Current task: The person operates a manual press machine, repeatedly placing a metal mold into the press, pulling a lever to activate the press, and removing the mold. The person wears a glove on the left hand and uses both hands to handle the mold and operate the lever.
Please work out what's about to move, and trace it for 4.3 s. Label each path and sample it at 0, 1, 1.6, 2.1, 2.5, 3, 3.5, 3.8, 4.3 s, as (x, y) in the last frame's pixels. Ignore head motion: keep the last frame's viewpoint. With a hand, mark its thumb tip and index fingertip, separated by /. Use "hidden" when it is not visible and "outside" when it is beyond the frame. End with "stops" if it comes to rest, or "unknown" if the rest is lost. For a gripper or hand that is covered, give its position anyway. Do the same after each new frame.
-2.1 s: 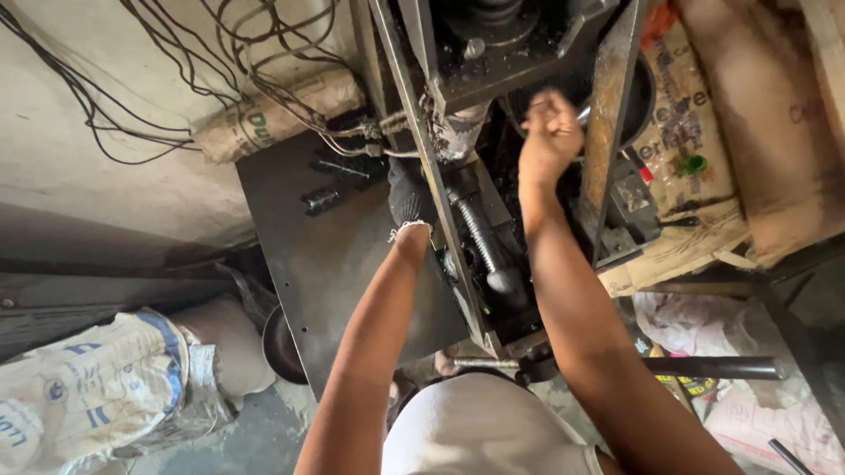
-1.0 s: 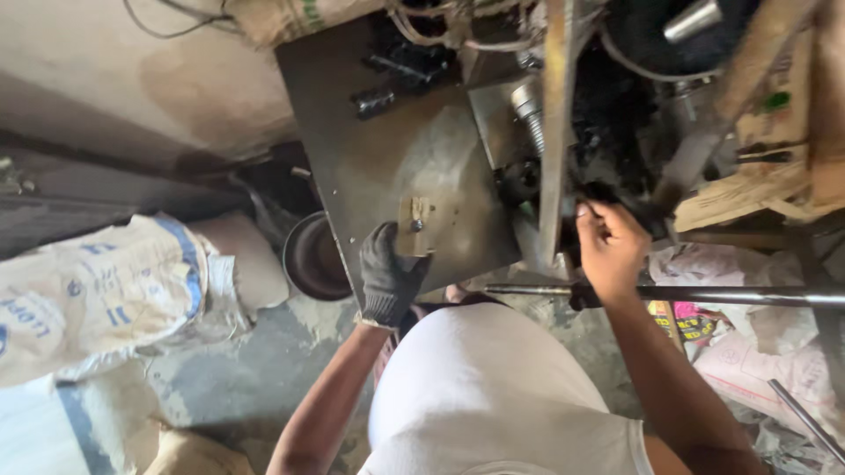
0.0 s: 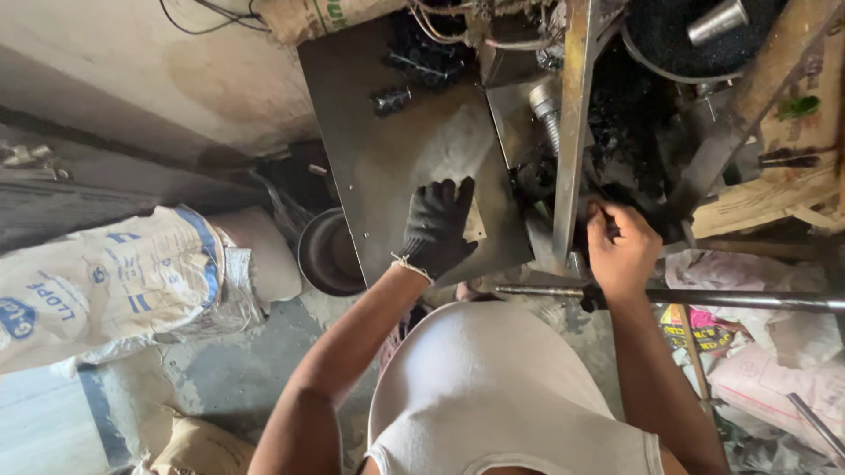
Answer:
metal mold half with guide pins: (467, 219) (390, 246) (392, 245) (396, 243) (392, 242) (396, 240) (439, 227) (424, 230) (423, 232)
metal mold half with cavities: (474, 228) (441, 215) (441, 215) (442, 218) (426, 231) (417, 241) (446, 233) (435, 238) (433, 241)
black molded plastic cluster: hidden (445, 211) (470, 125) hidden hidden hidden hidden hidden hidden
left hand: (477, 241)/(469, 175) (412, 279)/(356, 220) (412, 273)/(366, 222) (410, 277)/(369, 221) (411, 276)/(368, 224) (423, 283)/(388, 213) (443, 244)/(425, 217) (420, 274)/(380, 222) (437, 251)/(410, 220)
right hand: (595, 206)/(601, 202) (463, 208)/(472, 205) (464, 117)/(476, 100) (475, 232)/(432, 191) (449, 257)/(410, 199) (436, 259)/(430, 191) (487, 227)/(476, 188) (484, 287)/(470, 269) (508, 282)/(502, 272)

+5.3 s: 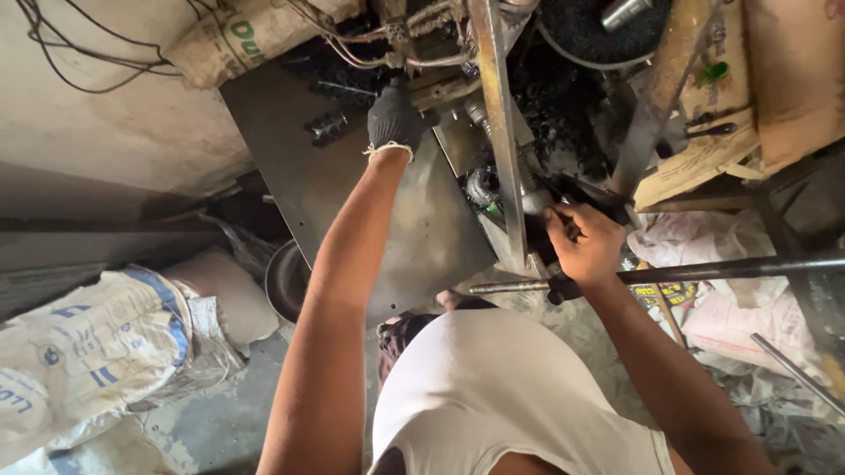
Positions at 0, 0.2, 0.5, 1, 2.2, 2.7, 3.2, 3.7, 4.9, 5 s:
metal mold half with guide pins: (442, 90) (439, 100) (456, 97) (458, 95) (463, 90) stops
metal mold half with cavities: (448, 98) (447, 109) (461, 106) (462, 103) (467, 98) stops
long steel clamp handle bar: (660, 274) (660, 274) (660, 274) (660, 274) (585, 278) (636, 243) (607, 276) (559, 274) (545, 272) (548, 274)
short black control lever: (712, 131) (712, 131) (712, 131) (712, 131) (712, 131) (712, 131) (712, 131) (712, 131) (723, 115) (713, 105)
left hand: (439, 118)/(407, 86) (447, 129)/(409, 113) (443, 105)/(418, 82) (452, 108)/(442, 108) (377, 294)/(375, 277) (469, 326)/(465, 293) (473, 337)/(457, 336) (442, 341)/(413, 353) (470, 321)/(465, 323) (474, 326)/(471, 325)
right hand: (549, 213)/(557, 209) (546, 215)/(554, 214) (546, 217)/(554, 214) (549, 219)/(558, 215) (511, 302)/(501, 294) (750, 232)/(750, 219) (761, 185)/(756, 189) (699, 192)/(686, 194) (650, 100)/(648, 91) (645, 91)/(643, 85)

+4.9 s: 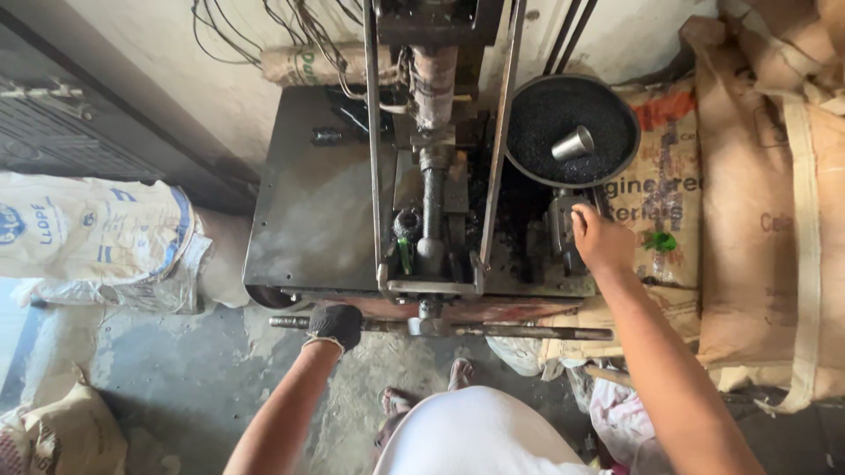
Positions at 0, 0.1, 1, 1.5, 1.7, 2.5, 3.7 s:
short black control lever: (590, 227) (590, 218) (591, 221) (591, 219) (590, 218) (592, 216) (607, 269)
left hand: (352, 325)/(350, 326) (353, 331)/(353, 332) (364, 335)/(356, 335) (367, 337)/(354, 336) (368, 336)/(354, 336) (367, 334)/(357, 330) (370, 313)/(360, 312)
right hand: (573, 214)/(577, 207) (576, 207)/(579, 204) (581, 207)/(583, 204) (581, 206)/(587, 204) (582, 205)/(587, 204) (591, 200)/(589, 199) (620, 264)/(623, 249)

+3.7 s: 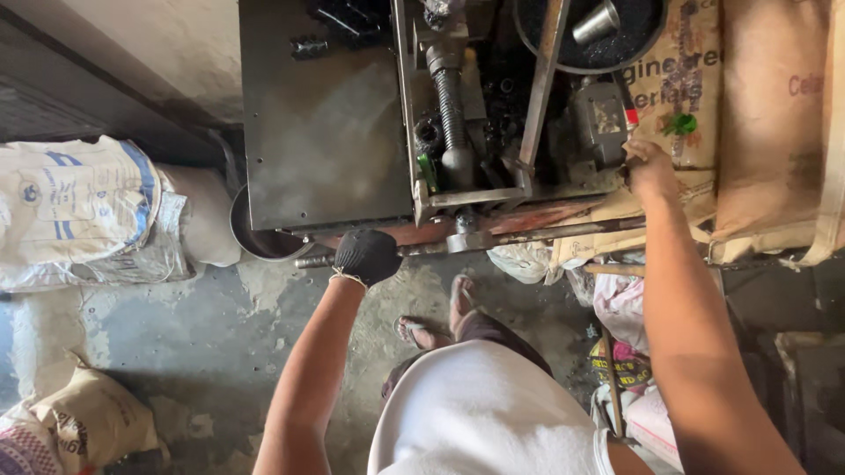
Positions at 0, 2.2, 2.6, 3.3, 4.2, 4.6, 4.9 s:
long steel clamp handle bar: (475, 240) (480, 253) (498, 252) (572, 270) (486, 269) (579, 261) (554, 258)
short black control lever: (634, 162) (637, 139) stops
left hand: (398, 255)/(386, 256) (348, 258)/(340, 257) (350, 265)/(338, 265) (400, 267)/(396, 262) (331, 213)/(336, 203) (328, 214)/(335, 205) (352, 177)/(358, 164)

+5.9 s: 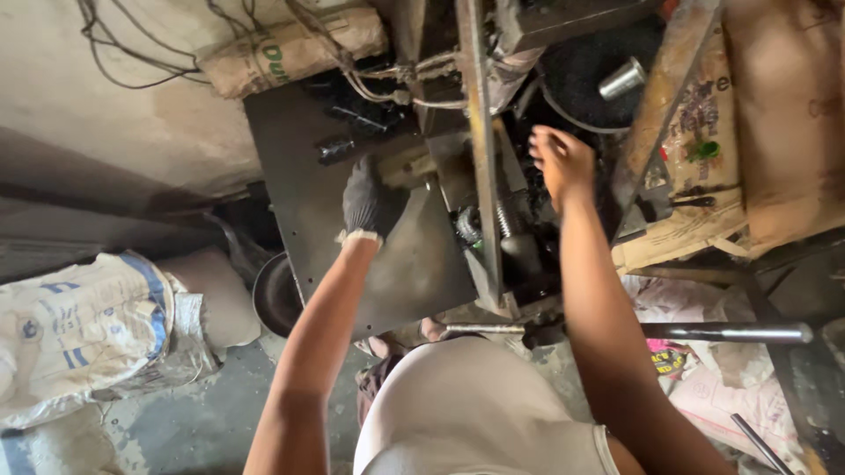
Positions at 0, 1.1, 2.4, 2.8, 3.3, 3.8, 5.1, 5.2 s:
metal mold half with guide pins: (407, 162) (404, 257) (347, 292) (343, 289) (353, 289) (352, 289) (377, 258) (400, 221)
metal mold half with cavities: (412, 173) (419, 252) (396, 252) (396, 252) (396, 252) (396, 252) (385, 267) (407, 229)
black molded plastic cluster: hidden hidden (397, 253) (405, 244) (384, 134) hidden hidden hidden
left hand: (401, 188)/(379, 159) (417, 286)/(386, 221) (372, 314)/(321, 265) (371, 321)/(310, 270) (372, 320)/(324, 273) (371, 319)/(326, 270) (394, 272)/(367, 249) (409, 243)/(383, 220)
right hand: (541, 138)/(537, 134) (530, 253)/(534, 248) (418, 254)/(428, 239) (418, 228)/(421, 224) (399, 131)/(403, 127) (429, 261)/(392, 227) (530, 277)/(543, 254) (540, 260)/(553, 242)

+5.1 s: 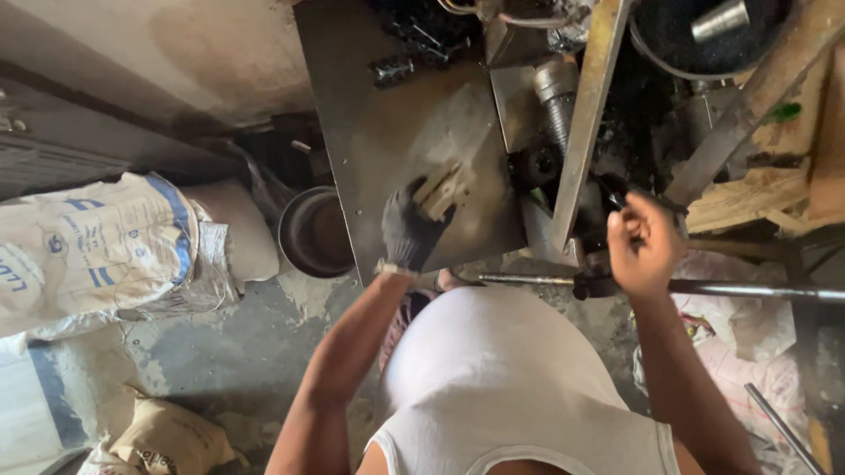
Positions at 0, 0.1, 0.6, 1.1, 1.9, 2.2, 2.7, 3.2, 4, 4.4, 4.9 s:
metal mold half with guide pins: (436, 186) (463, 149) (513, 62) (523, 62) (521, 62) hidden hidden hidden hidden hidden hidden
metal mold half with cavities: (446, 195) (474, 157) (524, 71) (528, 70) (526, 72) hidden hidden hidden hidden hidden hidden
long steel clamp handle bar: (673, 286) (673, 286) (673, 286) (673, 286) (673, 286) (673, 286) (514, 294) (682, 276) (664, 257) (651, 274) (570, 271)
left hand: (452, 203)/(425, 176) (471, 173)/(445, 147) (515, 93)/(491, 58) (512, 81)/(504, 59) (509, 93)/(500, 74) (447, 184)/(446, 164) (395, 228)/(387, 210) (420, 117)/(411, 98) (494, 293)/(495, 256) (489, 300)/(478, 295) (450, 310)/(427, 315)
right hand: (605, 216)/(624, 193) (615, 200)/(634, 182) (616, 195)/(625, 185) (606, 195)/(615, 192) (611, 202)/(614, 193) (720, 292)/(738, 280) (584, 261)/(598, 243) (720, 306)/(700, 271) outside (834, 227)/(839, 227) (727, 204)/(711, 206)

